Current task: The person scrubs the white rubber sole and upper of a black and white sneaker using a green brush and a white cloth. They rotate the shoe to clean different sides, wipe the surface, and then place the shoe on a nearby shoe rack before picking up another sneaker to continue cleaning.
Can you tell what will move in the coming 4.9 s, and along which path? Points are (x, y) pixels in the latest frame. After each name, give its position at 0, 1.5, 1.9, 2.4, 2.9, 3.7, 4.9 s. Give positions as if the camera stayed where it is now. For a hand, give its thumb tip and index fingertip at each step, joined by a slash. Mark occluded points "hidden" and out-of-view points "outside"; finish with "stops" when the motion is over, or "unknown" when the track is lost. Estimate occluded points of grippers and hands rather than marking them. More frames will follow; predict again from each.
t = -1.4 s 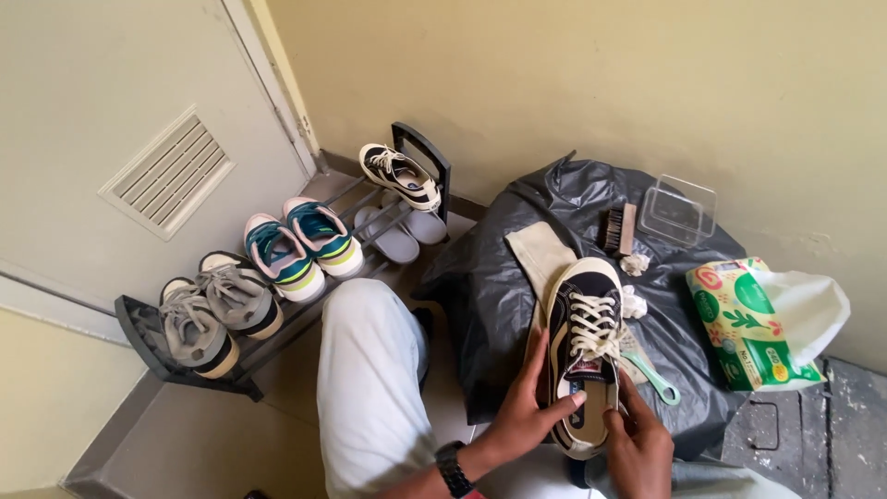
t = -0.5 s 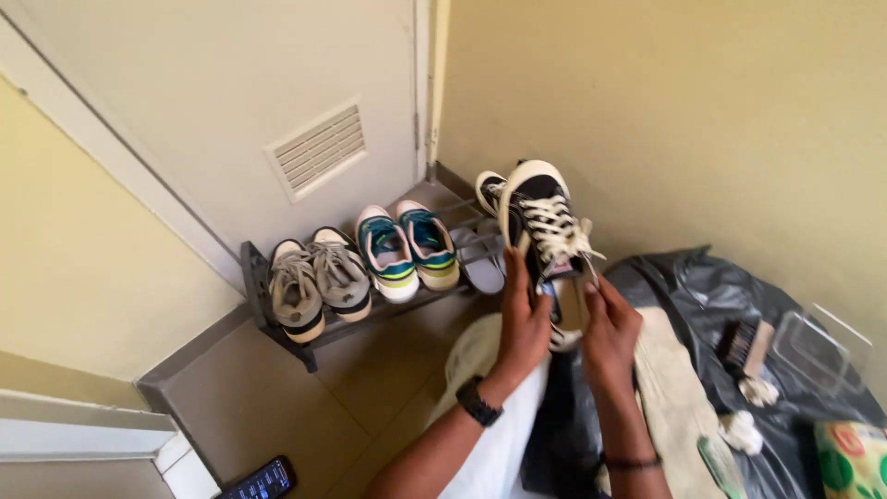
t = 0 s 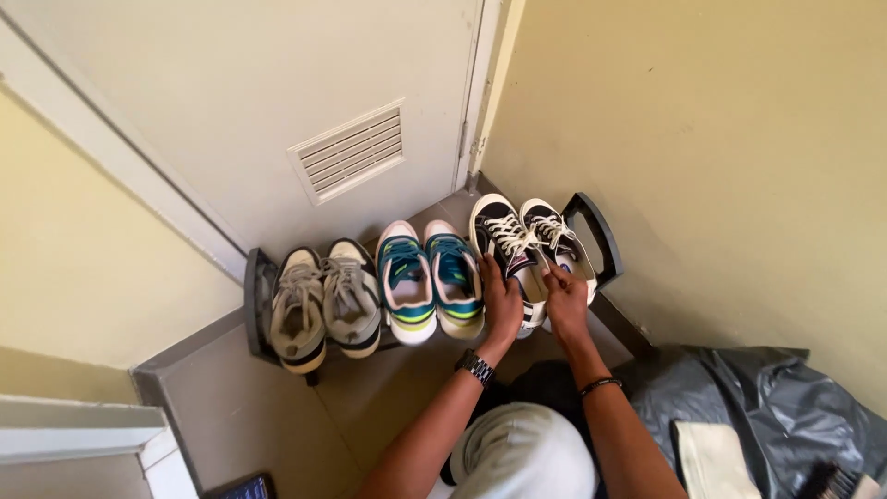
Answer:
grey, black and white sneaker with grey laces: (352, 297) (352, 297) (346, 290) (391, 282) (760, 431) outside (724, 489)
left hand: (510, 279)/(486, 252) (304, 342)/(310, 350) (299, 315)/(310, 327) (346, 380)/(322, 340) outside outside (752, 486)/(751, 489)
right hand: (542, 270)/(539, 257) (327, 320)/(358, 326) (328, 315)/(365, 329) (399, 360)/(409, 365) outside outside outside

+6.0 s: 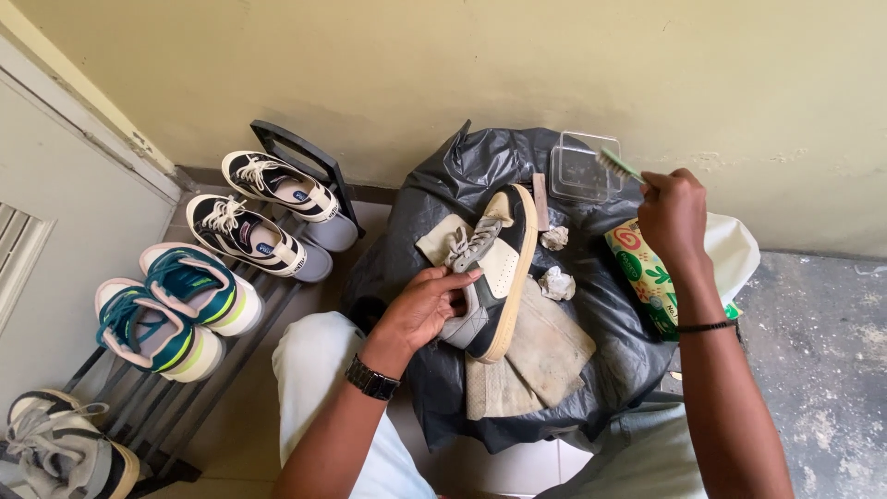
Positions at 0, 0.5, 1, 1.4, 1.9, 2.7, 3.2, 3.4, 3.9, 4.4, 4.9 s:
grey, black and white sneaker with grey laces: (492, 270) (492, 270) (510, 301) (512, 298) (509, 292) stops
green scrub brush: (626, 171) (653, 193) (617, 294) (588, 298) (548, 307) (521, 336) (518, 335) (561, 281) (542, 309) (513, 342) (498, 369)
left hand: (484, 267)/(477, 270) (479, 269)/(475, 270) (499, 287)/(486, 295) (489, 286)/(473, 308) (481, 282)/(473, 298) (484, 283)/(472, 300) (513, 294)/(476, 278) (511, 291)/(466, 271) (513, 288)/(463, 266) (509, 292)/(478, 273) (507, 298)/(475, 280)
right hand: (648, 190)/(643, 179) (673, 225)/(669, 204) (622, 309)/(623, 293) (599, 312)/(606, 294) (565, 299)/(566, 297) (532, 325)/(536, 321) (526, 325)/(532, 322) (573, 271)/(580, 270) (559, 298)/(561, 289) (526, 325)/(532, 324) (505, 351)/(508, 351)

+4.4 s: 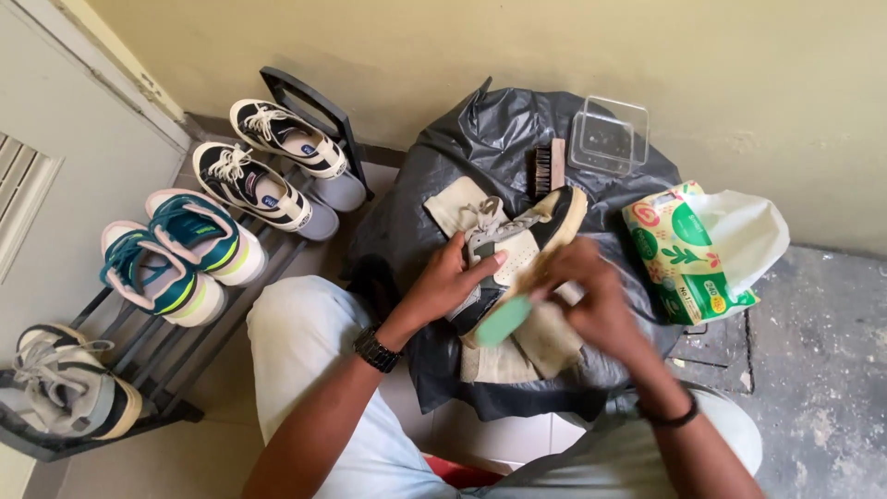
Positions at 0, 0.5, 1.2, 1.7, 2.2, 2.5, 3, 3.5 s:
grey, black and white sneaker with grey laces: (517, 256) (519, 257) (518, 261) (518, 261) (521, 263) (519, 260) (522, 263) (536, 263)
green scrub brush: (514, 313) (496, 338) (559, 272) (571, 256) (599, 239) (551, 283) (567, 271) (616, 270)
left hand: (514, 258)/(484, 239) (511, 265)/(479, 246) (515, 264)/(473, 239) (515, 263)/(482, 239) (517, 269)/(473, 240) (511, 271)/(474, 242) (516, 271)/(472, 240) (497, 300)/(481, 233)
right hand: (529, 295)/(536, 294) (504, 320)/(508, 320) (575, 258)/(581, 259) (590, 241)/(597, 242) (613, 227)/(620, 224) (564, 267)/(570, 265) (586, 253)/(592, 251) (629, 258)/(625, 274)

